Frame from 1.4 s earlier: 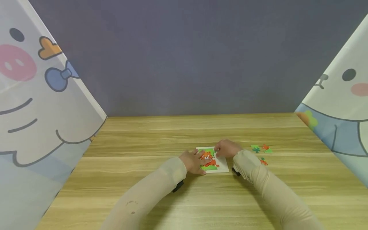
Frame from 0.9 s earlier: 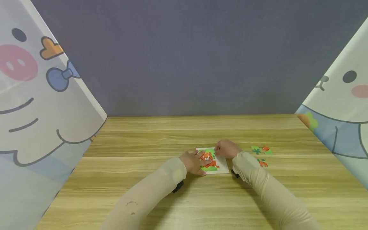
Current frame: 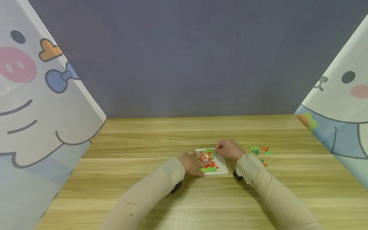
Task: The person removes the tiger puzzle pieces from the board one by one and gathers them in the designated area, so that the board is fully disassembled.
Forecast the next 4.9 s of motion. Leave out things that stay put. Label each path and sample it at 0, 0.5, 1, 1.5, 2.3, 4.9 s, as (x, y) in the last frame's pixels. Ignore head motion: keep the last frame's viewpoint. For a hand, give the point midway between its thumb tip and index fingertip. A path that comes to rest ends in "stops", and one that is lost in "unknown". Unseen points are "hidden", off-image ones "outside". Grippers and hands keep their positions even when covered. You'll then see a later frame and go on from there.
green puzzle piece with orange tiger ear: (210, 153) (212, 153) (216, 151) (228, 150) (247, 149) hidden
right hand: (216, 155) (217, 152) (220, 149) (230, 147) (252, 145) unknown

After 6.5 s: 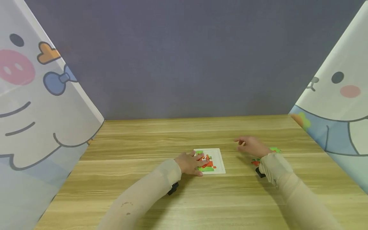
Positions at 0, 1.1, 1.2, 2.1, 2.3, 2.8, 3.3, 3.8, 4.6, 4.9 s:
orange and white tiger puzzle piece: (209, 160) (209, 160) (209, 160) (209, 160) (208, 161) (209, 161) (209, 161) (211, 160) (230, 161) (237, 162)
left hand: (206, 171) (205, 177) (205, 178) stops
right hand: (237, 146) (214, 156) (213, 157) (209, 162) (209, 162) (209, 158) (208, 159) (211, 158) (230, 157) (237, 158)

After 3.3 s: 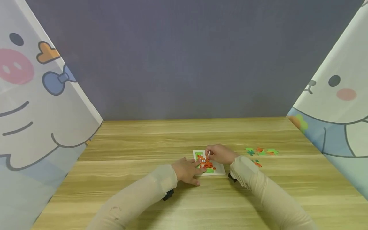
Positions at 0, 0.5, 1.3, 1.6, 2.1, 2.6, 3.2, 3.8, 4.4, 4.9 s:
orange and white tiger puzzle piece: (208, 162) (210, 161) (229, 163) (236, 163) (248, 163) (256, 164) (262, 163) (266, 163) stops
right hand: (207, 160) (210, 159) (229, 158) (236, 159) (249, 159) (258, 160) (264, 159) (268, 159) (270, 159) (267, 156)

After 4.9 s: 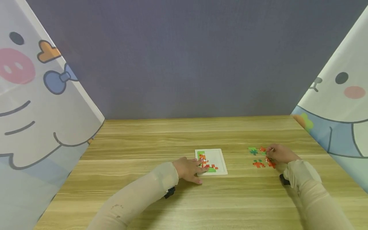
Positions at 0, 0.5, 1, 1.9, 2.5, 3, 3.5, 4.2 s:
left hand: (206, 180) (206, 181) (206, 178) (204, 167) stops
right hand: (271, 156) (256, 152) (236, 153) (220, 161) (217, 167) (215, 170) stops

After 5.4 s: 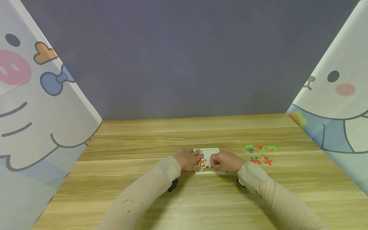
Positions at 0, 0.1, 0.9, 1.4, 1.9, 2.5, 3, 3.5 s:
green puzzle piece with orange tiger legs: (209, 168) (209, 168) (218, 163) (234, 158) (254, 156) (270, 156) (276, 155) (277, 155)
right hand: (214, 172) (214, 172) (223, 164) (239, 162) (259, 157) (277, 158) (284, 155) (285, 155)

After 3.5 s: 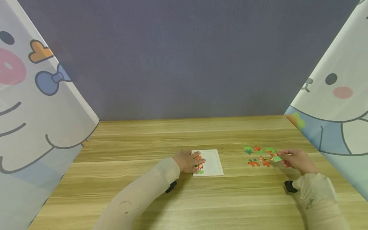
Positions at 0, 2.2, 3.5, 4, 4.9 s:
right hand: (283, 157) (287, 159) (233, 151) (215, 155) (201, 163)

